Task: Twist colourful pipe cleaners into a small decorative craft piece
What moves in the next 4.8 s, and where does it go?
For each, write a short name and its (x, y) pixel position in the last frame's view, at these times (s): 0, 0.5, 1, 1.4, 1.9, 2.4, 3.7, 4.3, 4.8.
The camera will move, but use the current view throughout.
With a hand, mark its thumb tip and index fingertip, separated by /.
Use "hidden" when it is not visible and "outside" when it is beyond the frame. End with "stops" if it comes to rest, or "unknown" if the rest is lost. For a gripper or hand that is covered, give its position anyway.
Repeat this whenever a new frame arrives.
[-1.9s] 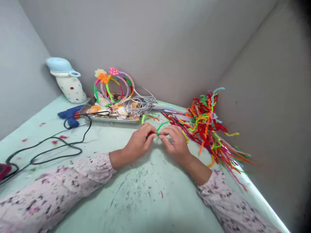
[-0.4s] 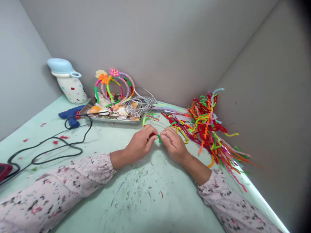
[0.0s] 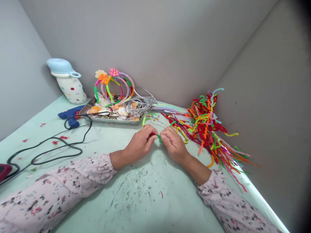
green pipe cleaner wound on a wire hoop: (159, 138) (160, 137) (159, 136) (159, 137) (160, 138) (164, 135) (162, 134) (163, 133) (160, 130)
right hand: (162, 135)/(161, 141) (164, 136)/(162, 131) (161, 137)/(160, 135) (161, 137)/(160, 134) (162, 137)/(160, 136) (161, 137)/(160, 137) (162, 134)/(161, 140) (161, 136)/(161, 142) (162, 137)/(163, 133)

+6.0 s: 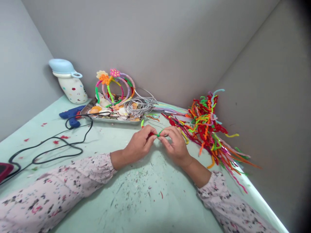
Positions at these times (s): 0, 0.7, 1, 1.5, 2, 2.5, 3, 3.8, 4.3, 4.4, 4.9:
green pipe cleaner wound on a wire hoop: (159, 135) (158, 136) (159, 134) (159, 136) (159, 137) (159, 135) (160, 136) (159, 139) (160, 142) (160, 142) (163, 140)

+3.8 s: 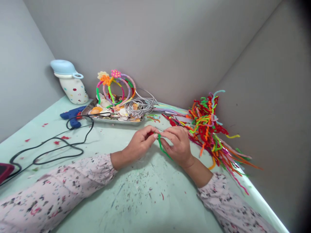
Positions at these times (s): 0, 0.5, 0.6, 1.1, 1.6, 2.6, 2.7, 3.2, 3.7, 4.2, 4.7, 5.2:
green pipe cleaner wound on a wire hoop: (160, 140) (161, 143) (161, 143) (164, 142) (164, 141) (164, 138) (164, 137) (164, 137) (164, 135) stops
right hand: (162, 139)/(160, 135) (162, 139)/(161, 137) (163, 139)/(161, 137) (163, 138)/(162, 136) (162, 139)/(163, 135) (162, 139)/(162, 137) (162, 139)/(162, 138) (161, 138)/(161, 138) (163, 137)/(163, 139) (163, 137)/(163, 142) (164, 136)/(164, 140) (163, 137)/(165, 144)

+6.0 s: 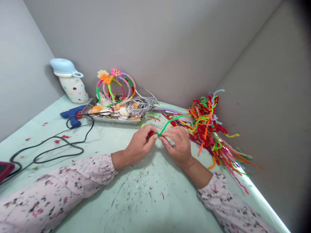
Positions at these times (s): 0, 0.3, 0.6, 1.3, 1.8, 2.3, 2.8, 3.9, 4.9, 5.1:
green pipe cleaner wound on a wire hoop: (161, 132) (161, 133) (161, 133) (160, 132) (161, 133) (160, 137) stops
right hand: (162, 138)/(162, 136) (162, 137)/(162, 135) (162, 137)/(162, 136) (162, 138)/(162, 136) (163, 138)/(163, 137) (162, 138)/(163, 140) (163, 138)/(163, 141) (164, 137)/(163, 142) (165, 139)/(162, 134) (162, 138)/(161, 135)

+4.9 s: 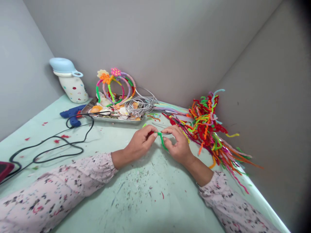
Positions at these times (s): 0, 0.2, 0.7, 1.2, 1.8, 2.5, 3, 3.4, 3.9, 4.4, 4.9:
right hand: (165, 138)/(162, 134) (162, 138)/(161, 134) (161, 138)/(161, 136) (161, 138)/(162, 137) (160, 139)/(162, 139) (161, 139)/(164, 140) (162, 138)/(165, 140) (163, 136)/(164, 139) (163, 136)/(164, 140) stops

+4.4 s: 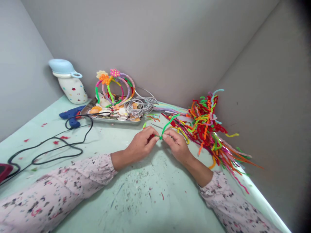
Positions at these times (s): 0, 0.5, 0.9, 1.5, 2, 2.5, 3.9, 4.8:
green pipe cleaner wound on a wire hoop: (163, 133) (162, 133) (161, 132) (161, 132) (160, 132) (159, 133) (159, 135) (160, 140)
right hand: (164, 135)/(164, 140) (162, 138)/(163, 142) (164, 136)/(164, 135) (162, 137)/(161, 134) (161, 137)/(161, 134) (161, 137)/(161, 137) (162, 137)/(162, 138) (163, 137)/(162, 141)

